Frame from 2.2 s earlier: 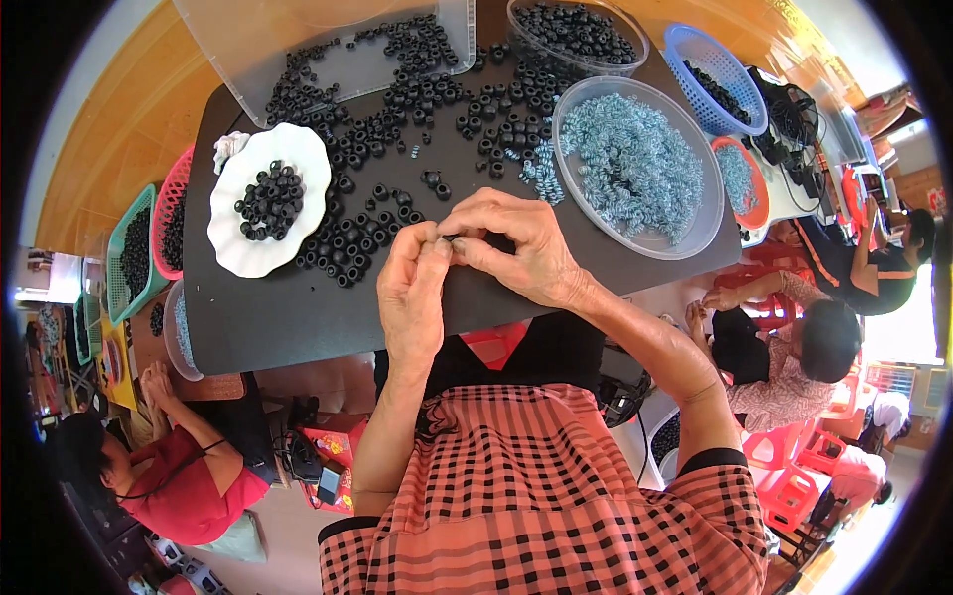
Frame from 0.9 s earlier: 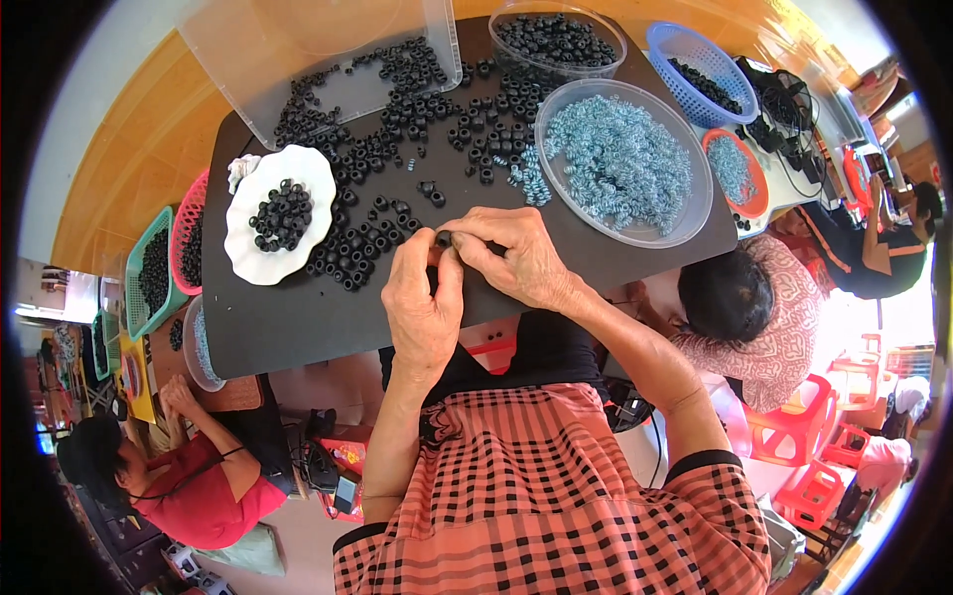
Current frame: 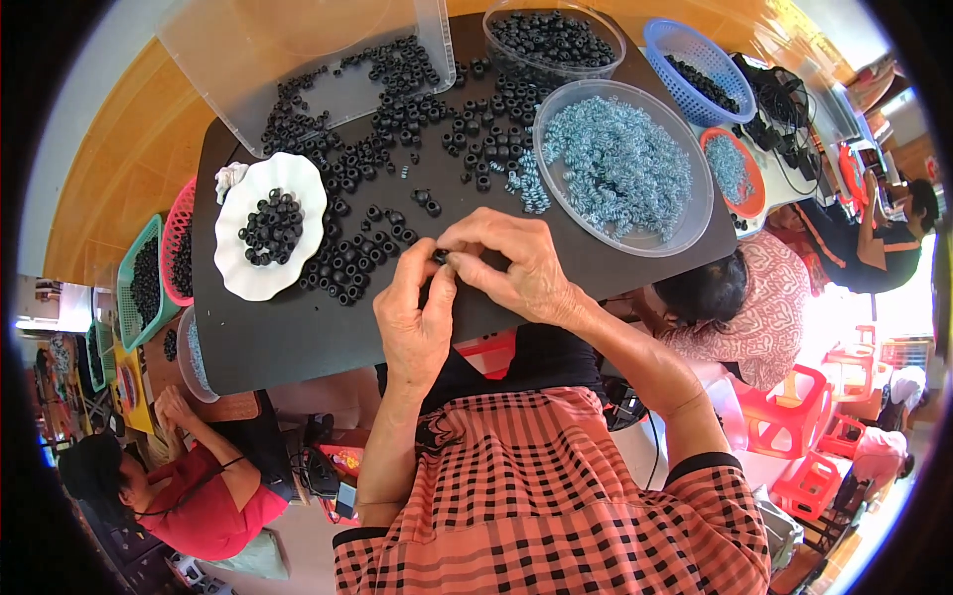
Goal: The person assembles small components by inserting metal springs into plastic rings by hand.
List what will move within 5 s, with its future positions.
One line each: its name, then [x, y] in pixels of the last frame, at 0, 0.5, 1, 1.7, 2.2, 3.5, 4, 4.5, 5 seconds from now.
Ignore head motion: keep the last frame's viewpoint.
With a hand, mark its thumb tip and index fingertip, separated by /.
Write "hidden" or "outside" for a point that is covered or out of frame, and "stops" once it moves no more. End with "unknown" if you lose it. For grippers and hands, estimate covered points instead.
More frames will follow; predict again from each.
small blue metal spring: [404, 173] [404, 173] [404, 173] [434, 210] hidden [436, 261] stops
right hand: [461, 250]/[453, 240] [463, 271]/[453, 259] [452, 160]/[438, 151] [457, 208]/[445, 200] [466, 272]/[454, 256] [475, 185]/[469, 181] [461, 186]/[453, 180] [461, 259]/[448, 252] [460, 259]/[442, 254]

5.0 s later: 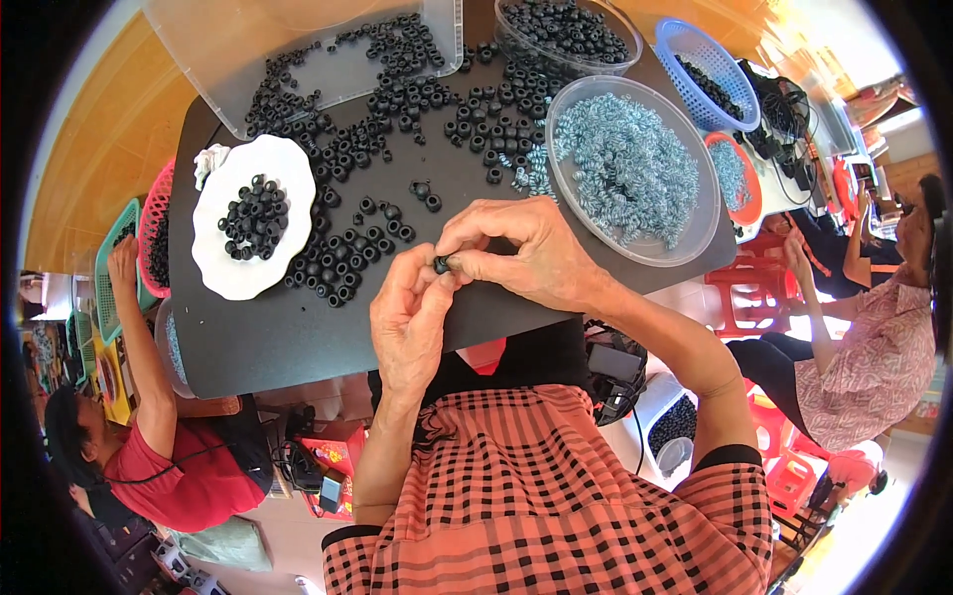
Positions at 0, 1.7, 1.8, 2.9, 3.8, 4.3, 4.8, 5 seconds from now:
left hand: [446, 276]/[438, 244] [428, 264]/[450, 251] [428, 267]/[452, 254] [424, 262]/[448, 233] [435, 265]/[463, 254] stops
right hand: [465, 261]/[445, 255] [459, 261]/[444, 257] [458, 263]/[442, 259] [458, 270]/[428, 238] [475, 255]/[449, 252] [470, 258]/[449, 255] [459, 277]/[438, 247] [456, 273]/[440, 247]

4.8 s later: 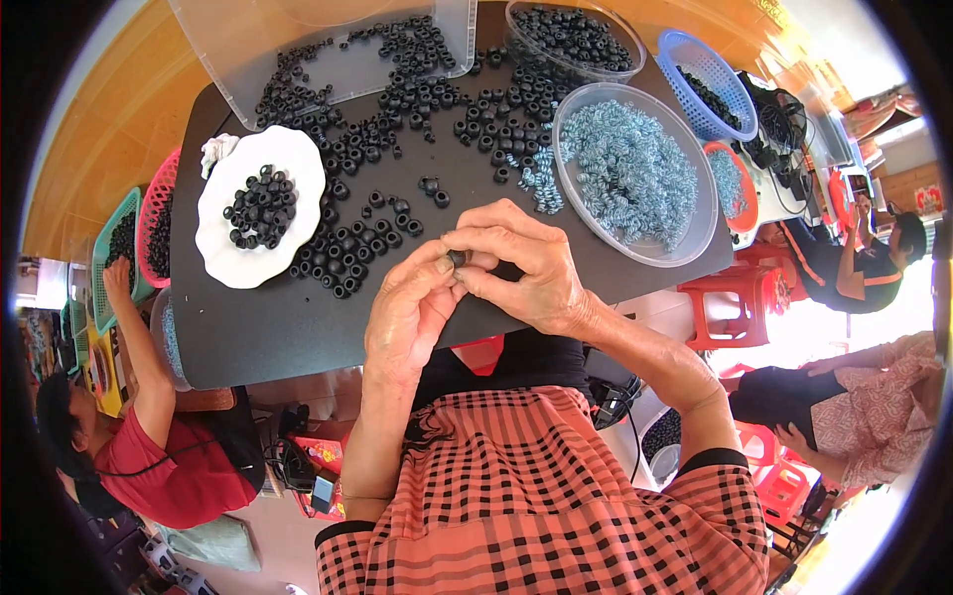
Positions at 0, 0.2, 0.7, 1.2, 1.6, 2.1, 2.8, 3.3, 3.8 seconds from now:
left hand: [439, 260]/[468, 246] [439, 261]/[469, 247] [436, 262]/[473, 255] [433, 255]/[465, 243] [433, 258]/[465, 248] [442, 257]/[472, 247] [445, 249]/[471, 257] [445, 252]/[476, 249] [458, 264]/[458, 248]
right hand: [465, 271]/[447, 240] [462, 267]/[449, 240] [461, 278]/[454, 252] [458, 269]/[449, 241] [457, 271]/[449, 229] [463, 276]/[457, 242] [468, 265]/[465, 234] [465, 269]/[456, 236] [477, 256]/[468, 237]

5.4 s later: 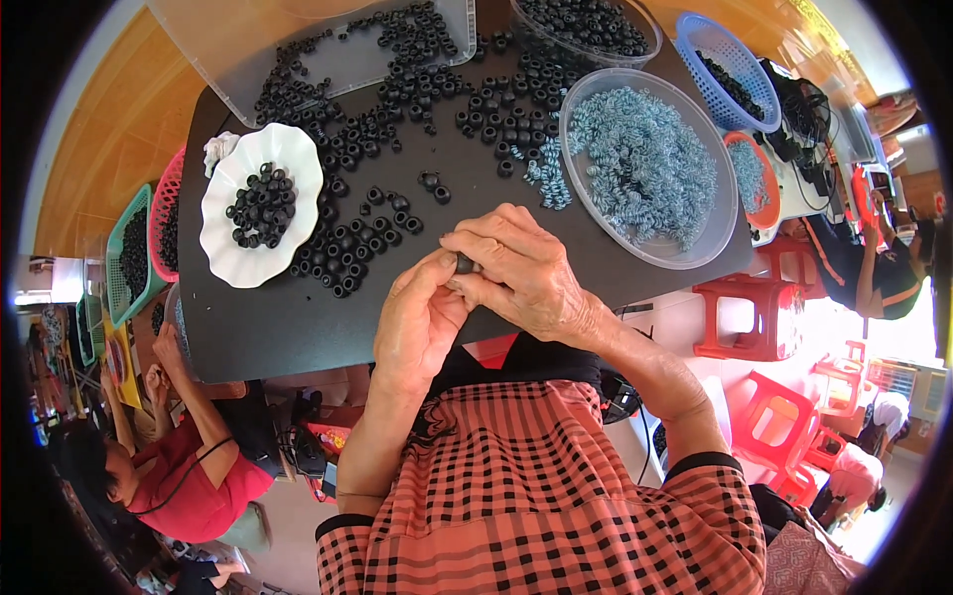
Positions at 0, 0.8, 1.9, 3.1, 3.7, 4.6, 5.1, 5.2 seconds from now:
black plastic ring: [465, 263] [517, 201] hidden hidden hidden hidden hidden hidden
black plastic ring: hidden hidden hidden hidden [442, 234] [462, 275] [450, 254] [451, 256]
left hand: [440, 257]/[468, 250] [420, 253]/[458, 257] [457, 268]/[476, 264] [449, 265]/[466, 264] [418, 242]/[444, 231] [445, 277]/[469, 262] [441, 262]/[461, 248] [444, 263]/[463, 249]
right hand: [464, 278]/[455, 241] [512, 212]/[506, 190] [422, 97]/[410, 87] [479, 151]/[465, 142] [456, 247]/[436, 229] [480, 287]/[469, 258] [544, 189]/[548, 186] [542, 186]/[547, 183]

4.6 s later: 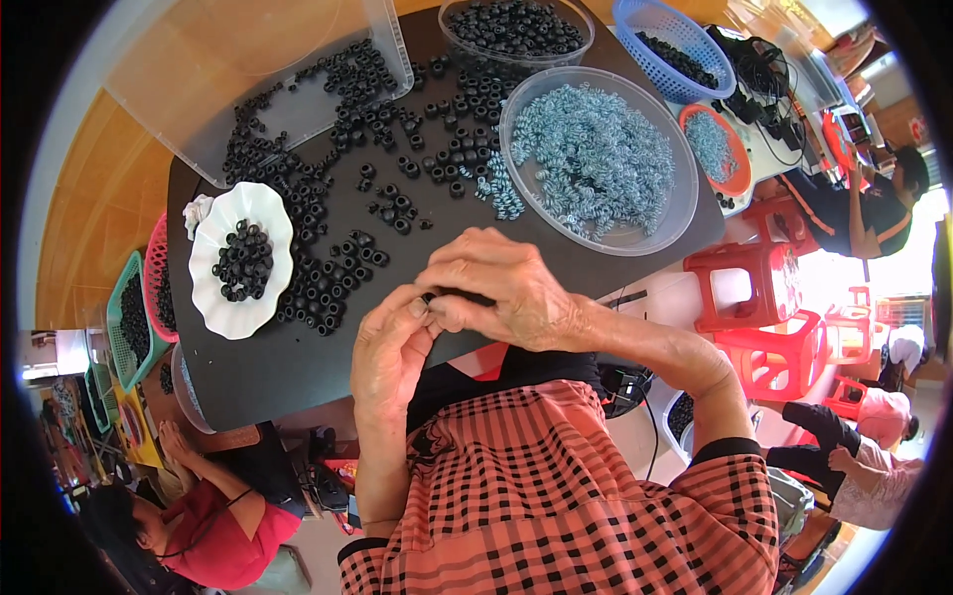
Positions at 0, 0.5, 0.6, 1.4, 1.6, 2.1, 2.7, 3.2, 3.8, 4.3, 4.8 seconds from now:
black plastic ring: [427, 299] [414, 281] [415, 283] [367, 309] [354, 318] [336, 337] [399, 293] [406, 293] [396, 280] stops
small blue metal spring: hidden hidden [366, 287] [366, 287] [366, 287] hidden hidden [406, 291] [391, 280] stops
left hand: [413, 304]/[434, 286] [407, 291]/[423, 274] [410, 291]/[426, 274] [359, 320]/[374, 298] [347, 328]/[360, 307] [328, 349]/[342, 329] [386, 302]/[404, 278] [403, 302]/[414, 279] [391, 291]/[402, 270] [388, 288]/[399, 267] [395, 289]/[407, 265]
right hand: [446, 307]/[429, 282] [495, 203]/[498, 199] [492, 200]/[496, 196] [409, 270]/[400, 255] [403, 275]/[391, 263] [392, 304]/[386, 298] [418, 289]/[407, 282] [422, 295]/[421, 287] [426, 230]/[410, 221] [410, 277]/[403, 272] [425, 272]/[407, 264]

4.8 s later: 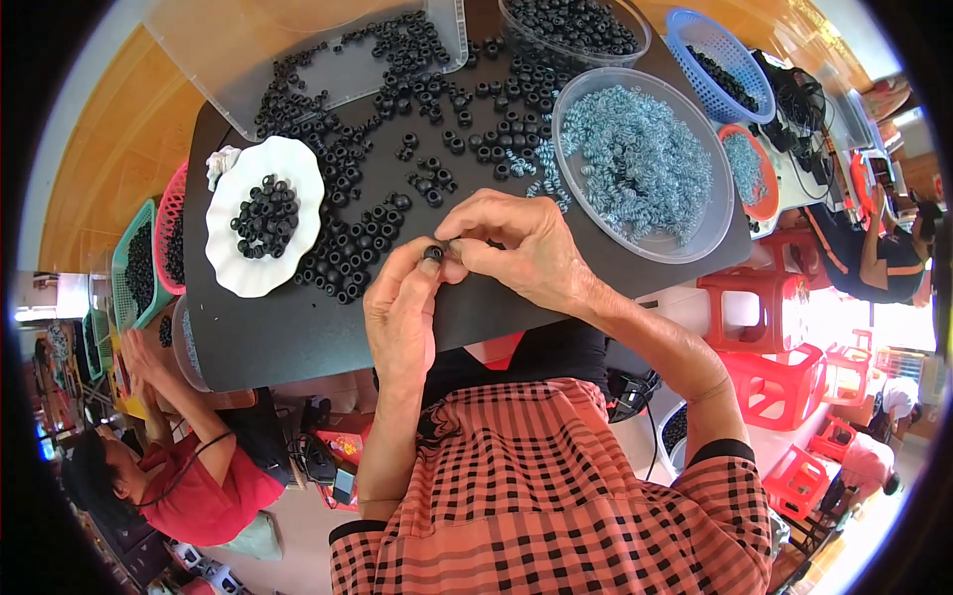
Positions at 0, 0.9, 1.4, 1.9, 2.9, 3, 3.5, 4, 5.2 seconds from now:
small blue metal spring: [433, 253] [543, 255] [600, 257] [600, 257] hidden hidden hidden hidden hidden
small black plastic plunger: [448, 245] [445, 244] [448, 241] hidden hidden hidden [480, 231] hidden hidden
small blue metal spring: hidden hidden hidden hidden hidden hidden hidden [443, 220] [445, 251]
left hand: [428, 263]/[443, 241] [431, 263]/[435, 238] [426, 256]/[446, 229] [420, 249]/[438, 222] [440, 254]/[448, 237] [442, 255]/[449, 239] [426, 260]/[437, 244] [425, 266]/[436, 243] [443, 257]/[453, 243]
right hand: [461, 250]/[444, 239] [458, 254]/[440, 229] [455, 258]/[436, 222] [450, 254]/[436, 226] [461, 254]/[450, 242] [462, 255]/[452, 241] [496, 231]/[487, 221] [495, 212]/[487, 200] [466, 251]/[447, 241]

